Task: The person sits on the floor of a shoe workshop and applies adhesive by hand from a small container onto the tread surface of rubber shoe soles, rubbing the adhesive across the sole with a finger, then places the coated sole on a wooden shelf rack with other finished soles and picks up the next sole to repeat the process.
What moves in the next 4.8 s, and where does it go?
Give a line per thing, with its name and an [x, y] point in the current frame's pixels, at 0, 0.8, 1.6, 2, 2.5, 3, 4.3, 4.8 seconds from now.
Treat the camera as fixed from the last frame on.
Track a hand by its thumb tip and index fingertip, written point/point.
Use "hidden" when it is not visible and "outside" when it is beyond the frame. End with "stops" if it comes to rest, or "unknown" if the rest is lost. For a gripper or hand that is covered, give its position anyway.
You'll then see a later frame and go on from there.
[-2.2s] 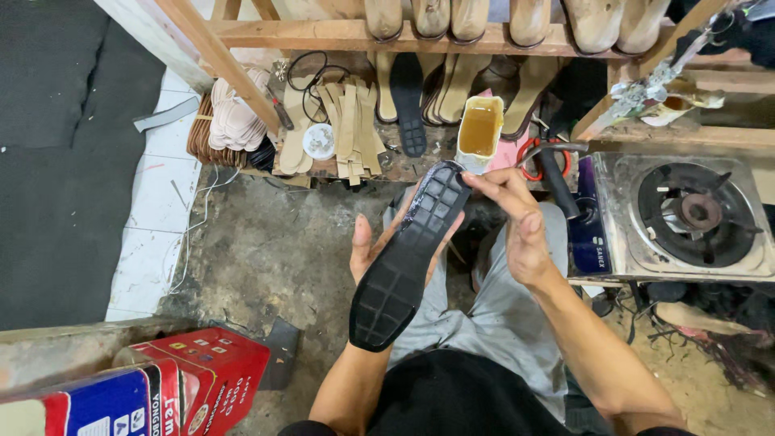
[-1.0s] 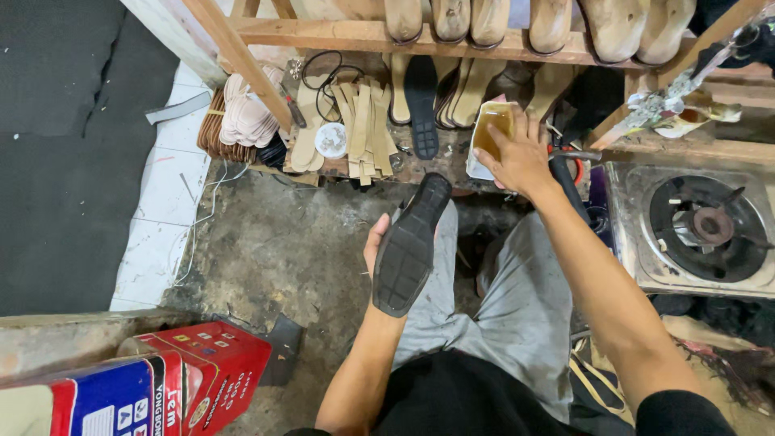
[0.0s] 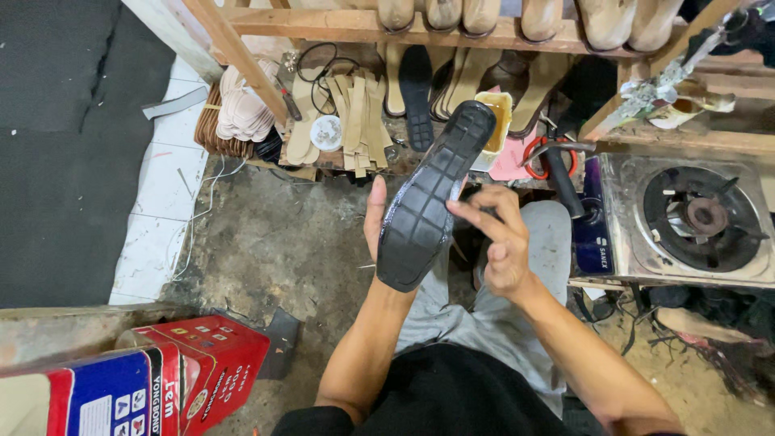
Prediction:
black rubber shoe sole: [430, 197] [406, 189] [434, 189] [439, 194] [411, 195] [379, 178] outside outside
left hand: [375, 177]/[444, 164] [351, 179]/[407, 146] [379, 171]/[438, 143] [384, 175]/[443, 146] [372, 177]/[418, 160] [331, 180]/[361, 153] [384, 77]/[389, 58] [442, 120]/[412, 107]
right hand: [498, 251]/[456, 205] [483, 139]/[486, 130] [489, 216]/[442, 184] [502, 184]/[469, 140] [494, 265]/[457, 219] [546, 213]/[573, 185] [521, 207]/[543, 183] [538, 217]/[563, 190]

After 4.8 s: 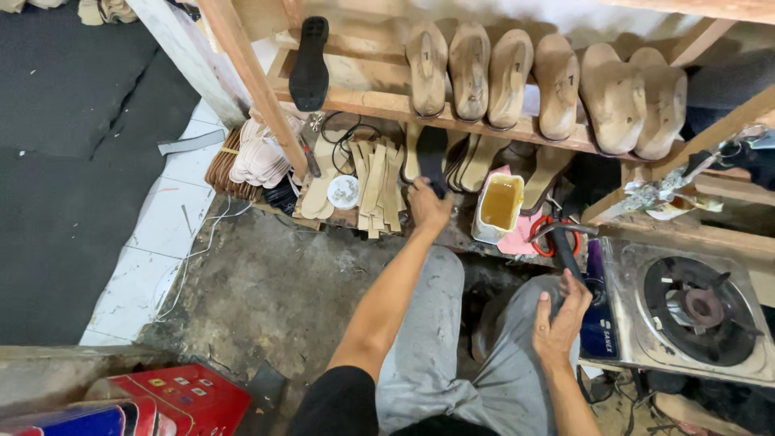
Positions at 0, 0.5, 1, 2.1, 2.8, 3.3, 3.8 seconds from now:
black rubber shoe sole: [432, 160] [373, 310] [383, 300] [476, 248] [432, 286] [420, 317] [444, 326]
left hand: [453, 189]/[425, 175] [323, 252]/[355, 245] [352, 277]/[376, 250] [423, 232]/[461, 198] [365, 260]/[382, 223] [381, 288]/[426, 264] [395, 304]/[443, 253]
right hand: [544, 293]/[568, 270] [514, 255]/[549, 223] [492, 222]/[500, 212] [536, 350]/[485, 285] [488, 300]/[501, 246] [484, 221]/[492, 216] [587, 292]/[497, 251]

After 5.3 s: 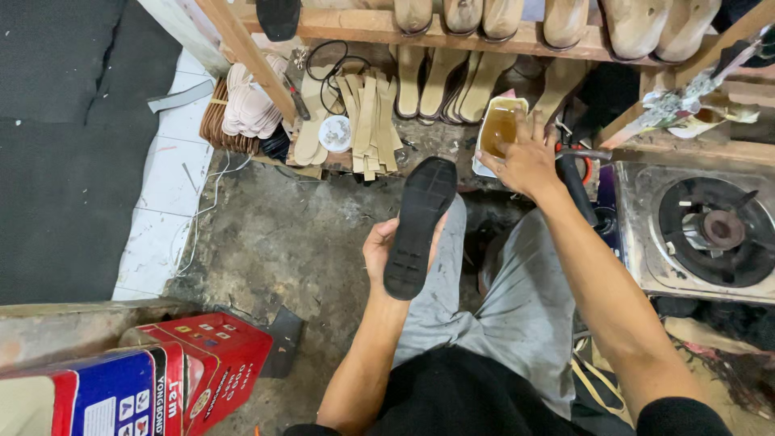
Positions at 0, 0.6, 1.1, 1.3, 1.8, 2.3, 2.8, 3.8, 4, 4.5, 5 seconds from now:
black rubber shoe sole: [419, 228] [471, 190] [474, 170] [451, 162] [397, 152] [407, 229] [409, 256] [422, 245] [422, 243] [431, 207] [419, 192]
left hand: [391, 215]/[419, 201] [432, 203]/[469, 153] [433, 189]/[463, 137] [422, 182]/[442, 127] [405, 192]/[366, 124] [366, 197]/[389, 159] [375, 210]/[428, 185] [380, 202]/[439, 176] [379, 199]/[437, 174] [390, 188]/[437, 160] [377, 183]/[421, 150]
right hand: [480, 159]/[495, 146] [561, 219]/[496, 174] [538, 265]/[482, 214] [539, 303]/[468, 249] [514, 285]/[471, 232] [515, 196]/[508, 161] [487, 153]/[501, 141] [498, 294]/[454, 239] [504, 292]/[459, 235] [505, 250]/[469, 197] [531, 204]/[496, 175]

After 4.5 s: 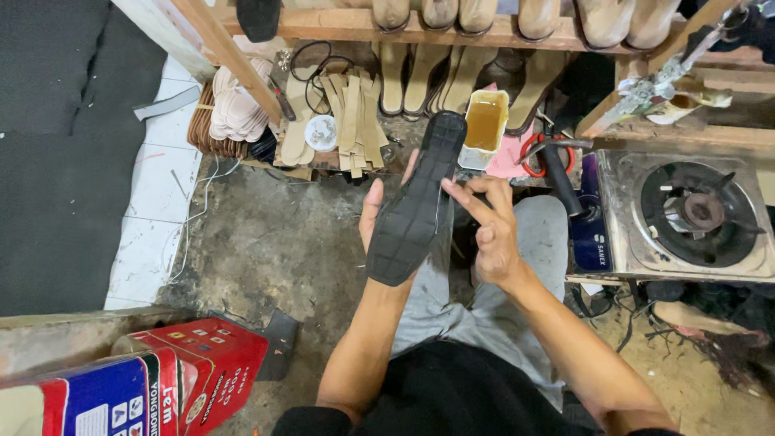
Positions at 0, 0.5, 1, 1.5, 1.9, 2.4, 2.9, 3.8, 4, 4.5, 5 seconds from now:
black rubber shoe sole: [417, 200] [404, 185] [409, 188] [420, 186] [417, 186] [314, 29] outside stops
left hand: [376, 183]/[420, 153] [363, 178]/[405, 145] [353, 180]/[412, 143] [371, 173]/[420, 141] [370, 175]/[415, 141] [262, 18]/outside [376, 160]/[378, 146] [444, 229]/[435, 194] stops
right hand: [488, 238]/[453, 189] [512, 192]/[479, 166] [489, 138]/[493, 153] [445, 276]/[412, 239] [419, 265]/[408, 207] [502, 237]/[483, 214] [509, 234]/[506, 209] [524, 222]/[545, 197] stops

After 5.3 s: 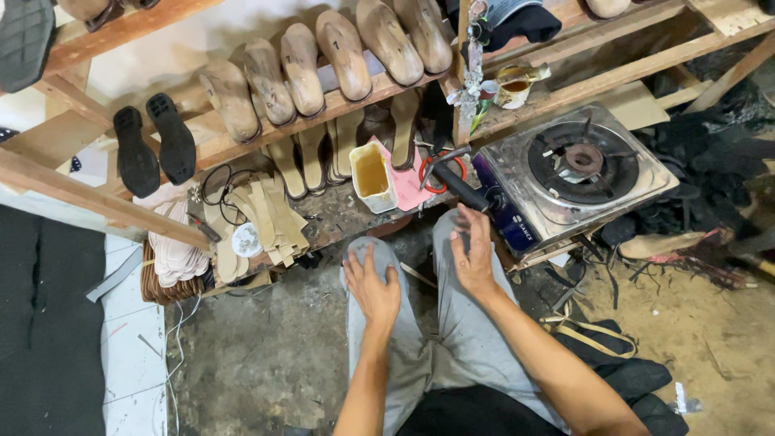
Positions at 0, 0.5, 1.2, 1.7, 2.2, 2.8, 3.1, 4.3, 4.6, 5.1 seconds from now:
stack of black rubber soles: [596, 342] [596, 342] [596, 342] [600, 333] [594, 324] [580, 320] [579, 319] [310, 233] [312, 197] [299, 186]
left hand: [391, 266]/[369, 242] [494, 258]/[496, 231] [487, 272]/[498, 257] [483, 274]/[491, 260] [481, 277]/[490, 262] [474, 280]/[482, 265] [477, 278]/[485, 262] [314, 222]/[314, 215] [318, 184]/[309, 182] [328, 209]/[301, 201]
right hand: [455, 233]/[462, 205] [558, 324]/[574, 304] [570, 386]/[617, 391] [579, 341]/[631, 369] [562, 329]/[632, 363] [552, 331]/[617, 376] [563, 321]/[618, 364] [482, 271]/[506, 227] [501, 267]/[515, 234] [468, 255]/[471, 223]

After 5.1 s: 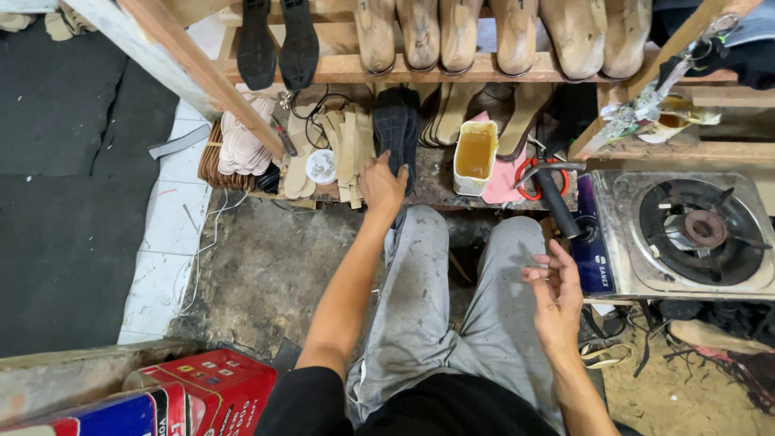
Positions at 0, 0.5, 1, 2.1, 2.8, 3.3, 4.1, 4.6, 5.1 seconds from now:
black rubber shoe sole: hidden [386, 246] [397, 243] [432, 200] [425, 183] [373, 208] [398, 271] [411, 277] [413, 268]
left hand: [407, 167]/[384, 148] [338, 199]/[371, 178] [348, 189]/[393, 175] [395, 194]/[441, 164] [386, 185]/[421, 141] [366, 234]/[354, 172] [375, 264]/[419, 217] [380, 271]/[422, 218] [386, 260]/[424, 247]
right hand: [534, 274]/[552, 245] [509, 260]/[516, 231] [488, 254]/[496, 222] [519, 264]/[467, 221] [502, 295]/[461, 240] [478, 261]/[482, 212] [497, 179]/[487, 186] [546, 263]/[476, 223] [491, 294]/[457, 234]

